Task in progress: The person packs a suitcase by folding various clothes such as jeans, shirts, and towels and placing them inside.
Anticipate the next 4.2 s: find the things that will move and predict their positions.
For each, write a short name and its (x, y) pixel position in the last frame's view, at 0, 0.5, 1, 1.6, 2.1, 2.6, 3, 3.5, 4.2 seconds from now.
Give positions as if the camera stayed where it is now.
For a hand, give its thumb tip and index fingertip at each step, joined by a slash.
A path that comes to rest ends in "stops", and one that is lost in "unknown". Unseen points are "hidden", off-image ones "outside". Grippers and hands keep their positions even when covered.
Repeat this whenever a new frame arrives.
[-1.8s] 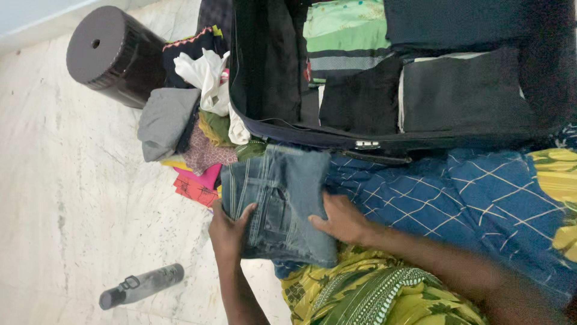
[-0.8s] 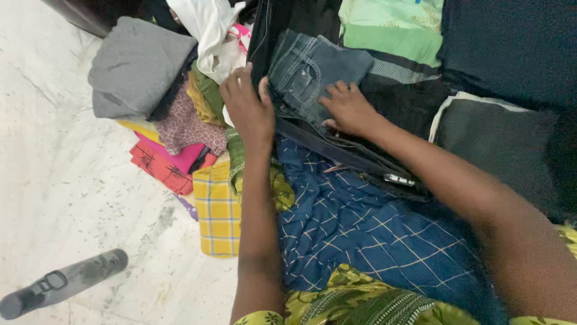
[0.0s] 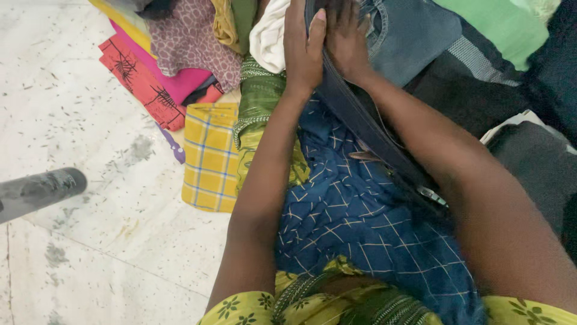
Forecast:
folded blue jeans: (397, 41) (392, 30) (387, 33) (373, 48) (379, 52) (391, 46) (384, 40) stops
yellow plaid cloth: (211, 157) (211, 157) (211, 157) (211, 157) (211, 157) (211, 157) (211, 157) (211, 157) (225, 135)
left hand: (321, 18)/outside (321, 24)/outside (325, 20)/outside (324, 19)/outside (321, 19)/(316, 10) unknown
right hand: (328, 27)/outside (336, 32)/(342, 11) (333, 64)/(331, 35) (369, 25)/outside (356, 20)/(366, 4) (334, 65)/(336, 25) (407, 106)/(398, 97) (432, 172)/(458, 156) (419, 173)/(452, 158)

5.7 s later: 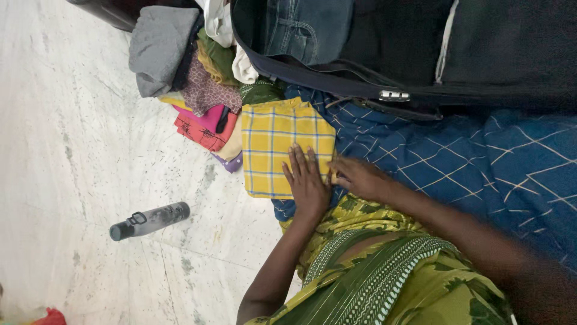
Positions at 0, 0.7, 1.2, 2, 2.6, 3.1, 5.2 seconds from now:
yellow plaid cloth: (287, 149) (290, 148) (237, 148) (292, 143) (303, 139) (324, 132) hidden
left hand: (330, 170)/(308, 147) (268, 153)/(242, 146) (226, 171)/(217, 161) (297, 148)/(288, 128) (294, 136)/(278, 121) (300, 151)/(285, 128) (342, 117)/(345, 107)
right hand: (334, 179)/(329, 158) (339, 165)/(337, 150) (337, 162)/(336, 148) (347, 156)/(344, 150) (330, 133)/(326, 135) (323, 147)/(322, 120) unknown

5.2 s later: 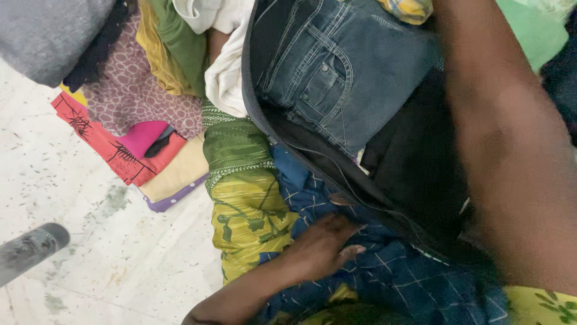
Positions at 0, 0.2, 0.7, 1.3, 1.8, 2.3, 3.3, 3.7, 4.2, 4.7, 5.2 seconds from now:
folded grey garment: (52, 34) (52, 34) (52, 34) (52, 34) (52, 34) (52, 34) (98, 46) (219, 118) (208, 144) (333, 286) outside
navy dotted garment: (99, 50) (99, 50) (99, 50) (99, 50) (99, 50) (99, 50) (99, 50) (192, 27) (220, 89) stops
folded clothes stack topped by red printed shirt: (122, 155) (122, 155) (122, 155) (122, 155) (122, 155) (176, 161) (176, 212) stops
left hand: (362, 253)/(362, 225) (361, 246)/(362, 220) (371, 250)/(369, 225) (349, 229)/(349, 213) (209, 202)/(190, 191) (202, 191)/(195, 174) (156, 92)/(132, 74) (263, 139)/(248, 126) (235, 166)/(235, 159) (354, 320)/(352, 311) outside

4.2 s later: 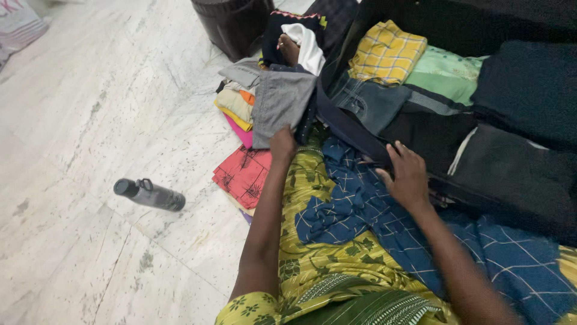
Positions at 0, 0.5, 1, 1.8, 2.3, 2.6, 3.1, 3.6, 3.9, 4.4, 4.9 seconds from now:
folded grey garment: (282, 107) (351, 203) (411, 195) (441, 1) (384, 49) (400, 47) stops
navy dotted garment: (305, 113) (305, 113) (305, 113) (305, 113) (305, 113) (305, 113) (305, 113) (281, 113) (308, 149) (412, 224) (448, 62)
left hand: (291, 131)/(291, 131) (367, 240)/(365, 232) (364, 184)/(365, 179) (370, 198)/(371, 196) (374, 195)/(375, 192) (374, 198)/(374, 200) (318, 136)/(311, 122) (291, 138)/(286, 126) (318, 184)/(312, 174) (398, 257)/(397, 228) (370, 204)/(369, 191)
right hand: (378, 171)/(391, 145) (369, 206)/(359, 203) (413, 193)/(405, 190) outside (382, 77)/(382, 58) (380, 89)/(381, 73) (421, 171)/(413, 155) (428, 182)/(439, 177) (430, 193)/(430, 183) (433, 212)/(420, 216) (469, 34)/(472, 35)

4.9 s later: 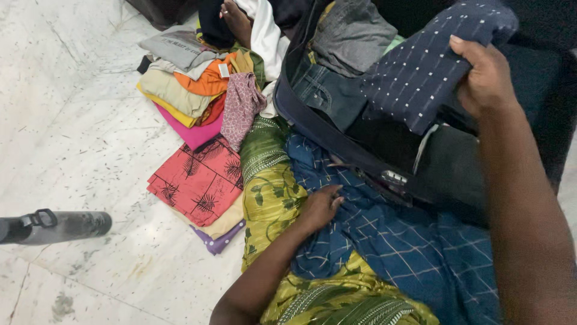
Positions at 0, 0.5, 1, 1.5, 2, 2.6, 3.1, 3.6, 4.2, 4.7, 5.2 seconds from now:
navy dotted garment: (433, 68) (333, 73) (331, 73) (353, 90) stops
pink leopard-print garment: (242, 107) (242, 107) (242, 107) (242, 107) (230, 97) (250, 140) (382, 260) (424, 238) (405, 184) (304, 205) (310, 224)
left hand: (342, 198)/(340, 185) (341, 196)/(340, 186) (341, 206)/(339, 198) (346, 206)/(344, 202) (240, 123)/(219, 112) (261, 162)/(253, 146) (388, 270)/(408, 250) (445, 269)/(480, 243) (383, 202)/(398, 190) (283, 266)/(296, 252) (297, 207)/(285, 189)
right hand: (458, 43)/(455, 40) (376, 86)/(382, 86) (328, 107)/(336, 80) (356, 146)/(349, 126) (416, 199)/(418, 177) (416, 206)/(427, 185) (414, 260)/(415, 236) (450, 265)/(467, 228) (503, 194)/(502, 185) (353, 258)/(339, 247) (343, 283)/(330, 274)

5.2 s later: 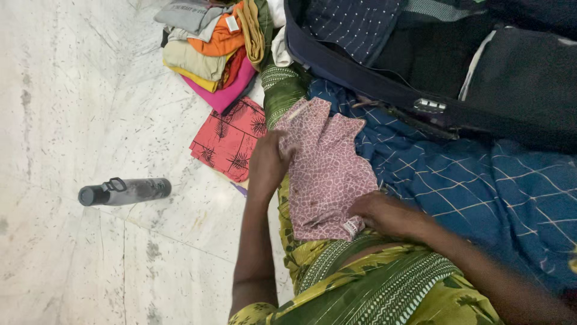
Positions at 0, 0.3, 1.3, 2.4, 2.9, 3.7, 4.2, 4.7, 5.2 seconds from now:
pink leopard-print garment: (325, 172) (323, 176) (329, 181) (326, 162) (314, 158) (313, 167) (349, 75) (400, 41) (414, 64)
left hand: (299, 155)/(285, 140) (287, 132)/(274, 122) (313, 190)/(324, 175) (323, 162)/(325, 144) (267, 169)/(276, 159) (297, 172)/(305, 161) (337, 149)/(336, 125) (354, 155)/(356, 135) (353, 153)/(354, 139)
right hand: (362, 221)/(348, 214) (363, 235)/(349, 223) (355, 235)/(339, 224) (328, 118)/(324, 109) (309, 211)/(305, 195) (315, 153)/(308, 133) (387, 83)/(390, 51) (422, 60)/(421, 50) (398, 89)/(385, 61)

